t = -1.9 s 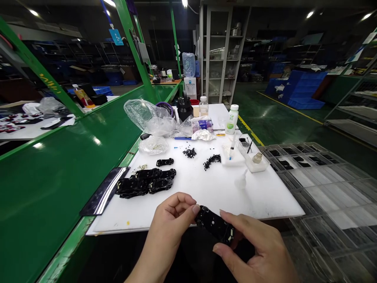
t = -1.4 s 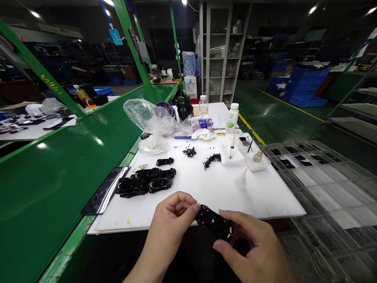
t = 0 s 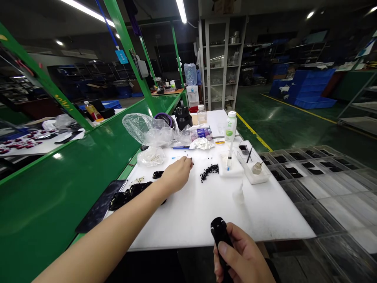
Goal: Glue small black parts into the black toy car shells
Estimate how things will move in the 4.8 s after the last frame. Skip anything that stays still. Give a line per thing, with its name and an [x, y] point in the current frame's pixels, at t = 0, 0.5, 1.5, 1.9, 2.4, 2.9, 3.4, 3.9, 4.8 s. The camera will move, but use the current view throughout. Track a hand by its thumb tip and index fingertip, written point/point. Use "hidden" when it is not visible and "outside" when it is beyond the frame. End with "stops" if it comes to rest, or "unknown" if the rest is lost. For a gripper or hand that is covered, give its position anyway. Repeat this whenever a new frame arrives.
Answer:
black toy car shell: [221, 239] [212, 234] [208, 240] [209, 231] [206, 230] [205, 232] [207, 236] [208, 236] [209, 239]
tiny black plastic part: [192, 161] [185, 220] [187, 227] [187, 215] [186, 210] [190, 209] [190, 220] [193, 224] hidden
left hand: [189, 170]/[191, 172] [185, 220]/[186, 217] [187, 228]/[182, 227] [186, 218]/[189, 214] [187, 214]/[185, 208] [190, 210]/[190, 206] [187, 215]/[192, 216] [194, 220]/[200, 220] [198, 228]/[201, 226]
right hand: [220, 241]/[215, 244] [209, 237]/[206, 238] [203, 242]/[200, 243] [204, 233]/[203, 236] [202, 233]/[200, 233] [201, 234]/[199, 232] [203, 238]/[197, 228] [204, 238]/[195, 223] [204, 243]/[194, 231]

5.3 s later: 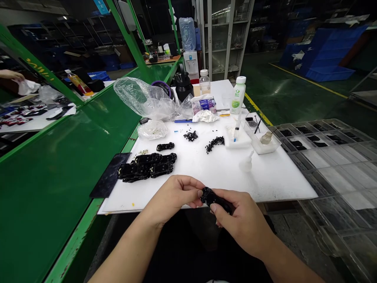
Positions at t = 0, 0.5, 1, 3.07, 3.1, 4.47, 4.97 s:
black toy car shell: [217, 201] [215, 198] [216, 199] [218, 187] [219, 187] [220, 191] [211, 188]
thin metal pick tool: hidden hidden hidden [250, 209] [250, 209] [330, 181] [277, 131]
left hand: [205, 193]/[206, 190] [204, 189]/[206, 188] [203, 191]/[206, 188] [204, 180]/[202, 178] [205, 180]/[203, 178] [206, 184]/[204, 180] [197, 183]/[195, 179]

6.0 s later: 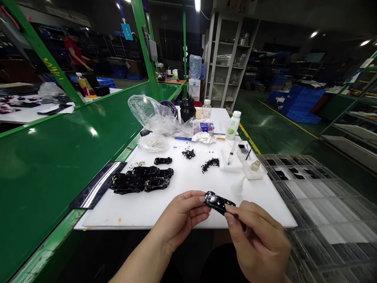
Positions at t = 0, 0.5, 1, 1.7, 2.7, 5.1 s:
black toy car shell: [220, 204] [207, 204] [204, 205] [209, 207] [199, 218] hidden
black toy car shell: [163, 160] [163, 160] [163, 160] [163, 160] [163, 160] [187, 244]
thin metal pick tool: [230, 212] [285, 154] [264, 159] hidden hidden hidden
left hand: [205, 199]/[204, 195] [195, 200]/[194, 196] [192, 200]/[190, 196] [195, 202]/[194, 198] [185, 227]/[187, 193] [189, 242]/[190, 235]
right hand: [230, 218]/[226, 209] [285, 157]/[284, 159] [266, 161]/[270, 157] [217, 222]/[217, 200] [207, 235]/[208, 210] unknown

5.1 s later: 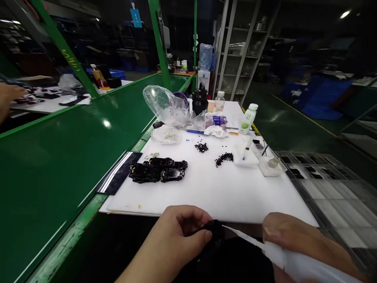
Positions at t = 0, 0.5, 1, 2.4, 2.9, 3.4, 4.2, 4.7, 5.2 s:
black toy car shell: [211, 234] [209, 241] [210, 241] [208, 235] [207, 234] [207, 230] [210, 218] [203, 193] [205, 186]
white glue squeeze bottle: hidden [289, 271] [287, 267] hidden hidden [319, 244] [256, 181] stops
left hand: [211, 232]/[209, 225] [213, 239]/[214, 234] [211, 238]/[214, 234] [210, 234]/[211, 228] [208, 231]/[209, 226] [211, 229]/[211, 225] [214, 217]/[212, 204] [198, 182]/[195, 178] [216, 164]/[218, 168]

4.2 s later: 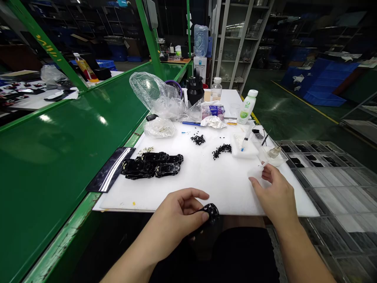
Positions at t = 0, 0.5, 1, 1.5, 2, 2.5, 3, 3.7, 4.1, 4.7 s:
black toy car shell: [206, 216] [200, 188] [202, 181] [211, 192] [212, 194] stops
tiny black plastic part: hidden hidden hidden hidden [183, 195] [182, 191] [184, 192] [184, 189] stops
left hand: [210, 215]/[208, 200] [195, 178]/[192, 173] [214, 158]/[216, 161] [211, 157]/[212, 160] [180, 197]/[183, 195] [174, 195]/[180, 192] [181, 191]/[184, 195] [180, 188]/[186, 187] [184, 188]/[188, 189] [181, 188]/[184, 189]
right hand: [253, 177]/[263, 165] [206, 216]/[199, 208] [194, 205]/[196, 204] [223, 200]/[217, 205] [219, 202]/[214, 194] [219, 202]/[212, 195] [219, 202]/[212, 194] [218, 202]/[212, 198] [219, 201]/[215, 201] [219, 201]/[215, 200]

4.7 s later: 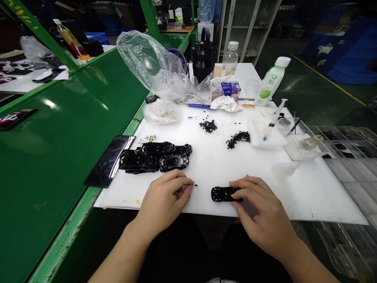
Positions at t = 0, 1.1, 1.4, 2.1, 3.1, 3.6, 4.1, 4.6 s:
black toy car shell: [227, 194] [230, 193] [231, 195] [231, 195] [233, 195] [233, 196] [236, 196] [238, 197]
tiny black plastic part: [196, 186] [205, 189] [211, 187] [214, 186] hidden hidden hidden hidden
left hand: [190, 185]/[194, 186] [200, 189]/[204, 190] [208, 187]/[212, 188] [211, 189]/[214, 187] [209, 190]/[214, 186] [213, 190]/[216, 186] [217, 187]/[213, 176] [222, 185]/[219, 193]
right hand: [238, 202]/[233, 201] [241, 202]/[236, 200] [243, 203]/[241, 201] [242, 204]/[243, 204] [247, 203]/[250, 211] [247, 204]/[251, 213] [250, 206]/[254, 214] [252, 210]/[259, 218]

